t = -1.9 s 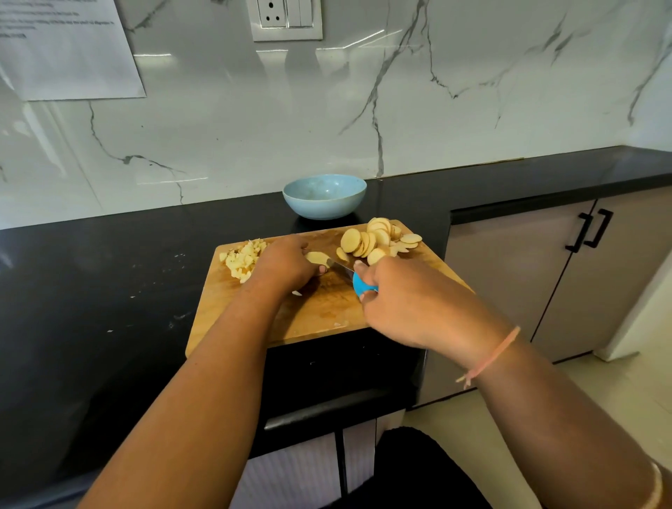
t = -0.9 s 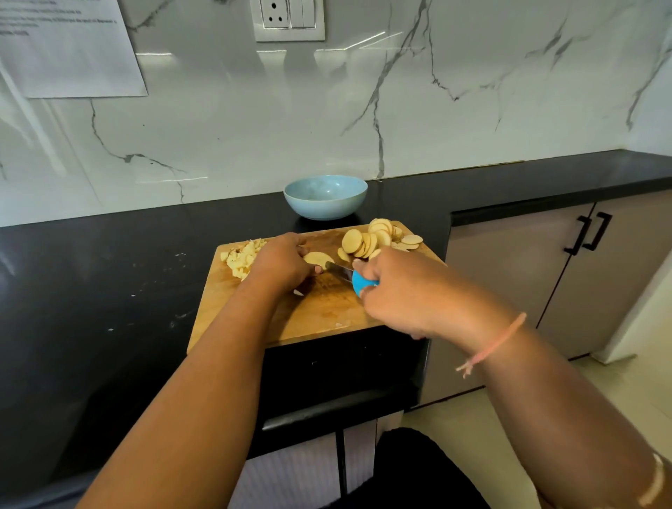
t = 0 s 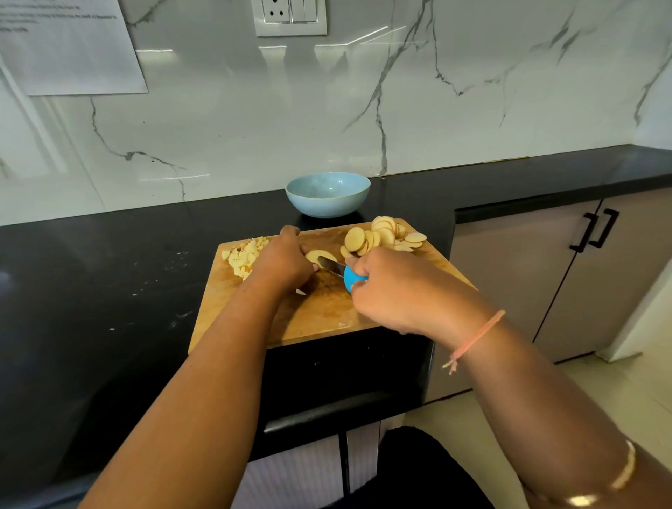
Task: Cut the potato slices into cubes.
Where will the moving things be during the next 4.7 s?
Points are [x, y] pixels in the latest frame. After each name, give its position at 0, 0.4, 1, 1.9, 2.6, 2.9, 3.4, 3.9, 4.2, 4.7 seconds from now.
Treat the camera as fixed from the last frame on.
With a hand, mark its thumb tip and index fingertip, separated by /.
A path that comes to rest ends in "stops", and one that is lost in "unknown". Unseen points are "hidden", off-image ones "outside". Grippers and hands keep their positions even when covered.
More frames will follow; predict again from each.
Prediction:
blue-handled knife: [348, 275] [350, 257] [325, 260] [379, 249] [374, 261] [373, 267] [368, 274] [357, 261] [344, 271] [355, 268]
oval potato slice: [320, 257] [322, 258] [314, 262] [325, 259] [333, 262] [331, 262] [325, 262] [322, 257] [318, 259] [325, 258]
left hand: [314, 265]/[296, 229] [307, 263]/[295, 227] [308, 267]/[291, 222] [311, 264]/[334, 236] [331, 266]/[342, 248] [334, 266]/[331, 251] [326, 272]/[318, 256] [334, 264]/[319, 268] [329, 264]/[323, 259] [330, 262]/[322, 255]
right hand: [354, 282]/[344, 268] [355, 266]/[340, 239] [318, 273]/[321, 249] [381, 261]/[379, 255] [380, 269]/[375, 247] [380, 275]/[373, 252] [369, 281]/[367, 263] [358, 265]/[360, 260] [344, 275]/[346, 265] [350, 274]/[354, 261]

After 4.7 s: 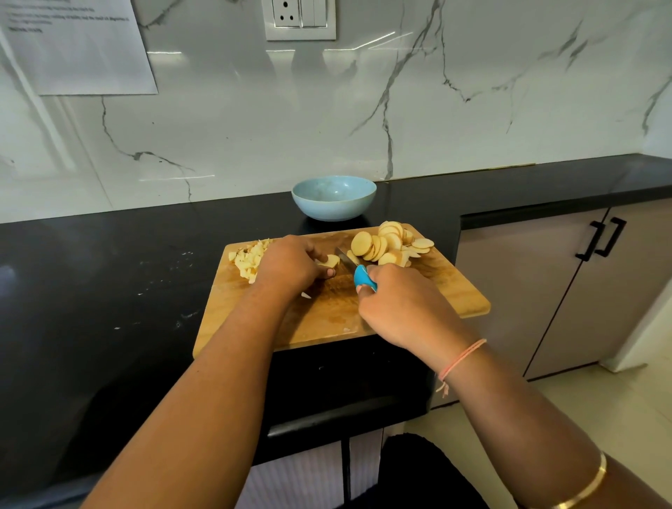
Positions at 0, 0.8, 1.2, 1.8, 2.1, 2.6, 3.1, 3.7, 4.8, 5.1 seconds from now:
blue-handled knife: [360, 273] [359, 269] [355, 261] [362, 292] [370, 275] [351, 271] [337, 274] [366, 284] [364, 295] [385, 279]
left hand: [335, 266]/[327, 259] [326, 259]/[321, 269] [324, 262]/[321, 275] [327, 262]/[322, 273] [324, 264]/[323, 262] [321, 266]/[319, 271] [320, 271]/[318, 266] [320, 268]/[312, 255] [313, 266]/[303, 246] [307, 264]/[308, 245]
right hand: [356, 279]/[359, 266] [369, 280]/[377, 287] [357, 267]/[358, 263] [362, 308]/[357, 292] [372, 284]/[367, 270] [352, 278]/[351, 267] [332, 287]/[336, 283] [366, 294]/[363, 275] [368, 308]/[361, 282] [386, 289]/[381, 275]

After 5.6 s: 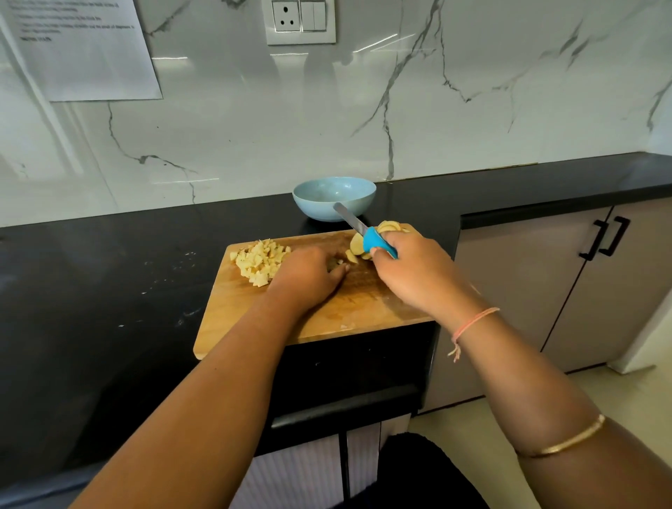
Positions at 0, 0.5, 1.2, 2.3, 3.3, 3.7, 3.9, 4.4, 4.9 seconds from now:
blue-handled knife: [369, 235] [369, 239] [372, 237] [378, 233] [371, 242] [368, 271] [362, 270] [362, 260] [365, 279]
small potato sliver: [351, 256] [351, 256] [351, 256] [351, 256] [339, 256] stops
left hand: [349, 261]/[348, 255] [332, 244]/[324, 244] [322, 242]/[309, 247] [310, 253]/[306, 237] [333, 246]/[328, 244] [329, 250]/[328, 254] [328, 250]/[327, 255] [327, 250]/[324, 255] [321, 250]/[317, 236]
right hand: [372, 244]/[370, 247] [370, 248]/[373, 264] [374, 246]/[374, 262] [382, 242]/[380, 262] [377, 249]/[372, 240] [365, 275]/[362, 243] [359, 276]/[356, 245] [362, 266]/[359, 247] [367, 286]/[358, 273]

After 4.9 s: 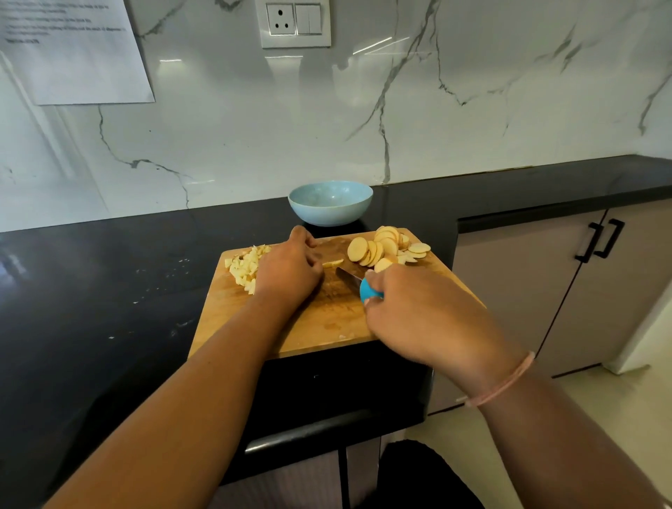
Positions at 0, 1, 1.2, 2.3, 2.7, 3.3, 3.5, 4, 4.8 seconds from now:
blue-handled knife: [363, 287] [345, 277] [339, 278] [398, 233] stops
left hand: [317, 256]/[313, 242] [312, 252]/[308, 242] [312, 253]/[307, 244] [350, 254]/[347, 247] [297, 243]/[289, 243] [339, 244]/[335, 217] [370, 251]/[356, 229] [374, 257]/[355, 232] [368, 252]/[355, 217]
right hand: [366, 295]/[356, 280] [341, 286]/[340, 257] [335, 290]/[334, 270] [400, 243]/[400, 241] [402, 243]/[399, 243] [404, 243]/[404, 244] [404, 243]/[404, 241] [403, 242]/[402, 242] [401, 243]/[401, 251]

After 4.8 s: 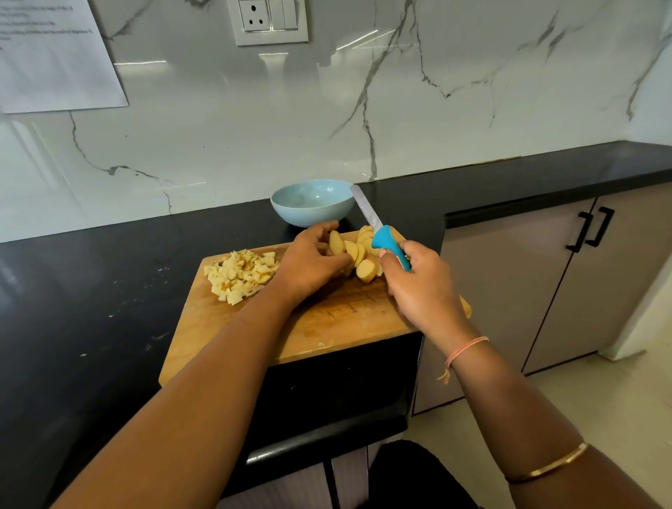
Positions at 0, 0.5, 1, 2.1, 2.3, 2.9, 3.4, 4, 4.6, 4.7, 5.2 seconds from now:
blue-handled knife: [380, 233] [358, 256] [341, 271] [329, 272] [339, 288] [323, 275] [345, 280] [322, 287] [358, 280] [355, 277] [350, 272]
round potato slice: [336, 245] [316, 268] [314, 269] [310, 271] [308, 269] [308, 272] [312, 270] [313, 269] [312, 269] [312, 270] [319, 268]
left hand: [351, 254]/[337, 218] [325, 275]/[308, 235] [322, 274]/[296, 240] [314, 275]/[292, 244] [313, 274]/[293, 243] [304, 278]/[287, 243] [305, 275]/[289, 241] [300, 275]/[286, 242] [299, 273]/[291, 241] [301, 272]/[294, 240] [312, 270]/[311, 246]
right hand: [381, 244]/[382, 252] [360, 261]/[359, 243] [341, 275]/[341, 259] [326, 278]/[327, 259] [341, 297]/[335, 278] [321, 285]/[322, 263] [350, 289]/[342, 271] [316, 301]/[314, 278] [364, 288]/[357, 268] [358, 288]/[351, 267] [353, 276]/[343, 248]

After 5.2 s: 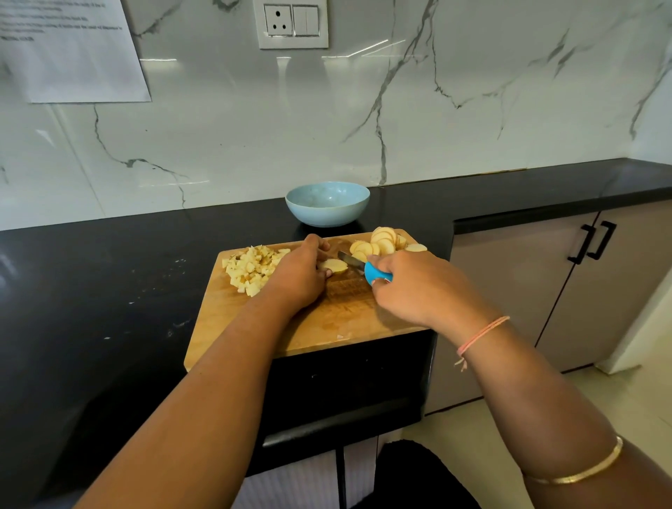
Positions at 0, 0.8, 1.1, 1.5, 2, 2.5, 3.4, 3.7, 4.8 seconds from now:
blue-handled knife: [368, 270] [357, 265] [353, 267] [358, 274] [350, 264] [364, 287] [360, 283] [336, 273] [346, 289]
left hand: [327, 267]/[326, 245] [338, 264]/[322, 249] [329, 266]/[325, 266] [327, 268]/[321, 280] [324, 267]/[325, 279] [323, 268]/[328, 276] [317, 273]/[304, 244] [309, 274]/[298, 242] [309, 268]/[296, 234]
right hand: [372, 273]/[360, 247] [356, 274]/[356, 258] [355, 278]/[353, 263] [360, 286]/[360, 281] [350, 274]/[348, 259] [369, 300]/[360, 284] [365, 292]/[359, 281] [335, 282]/[335, 272] [348, 299]/[345, 291]

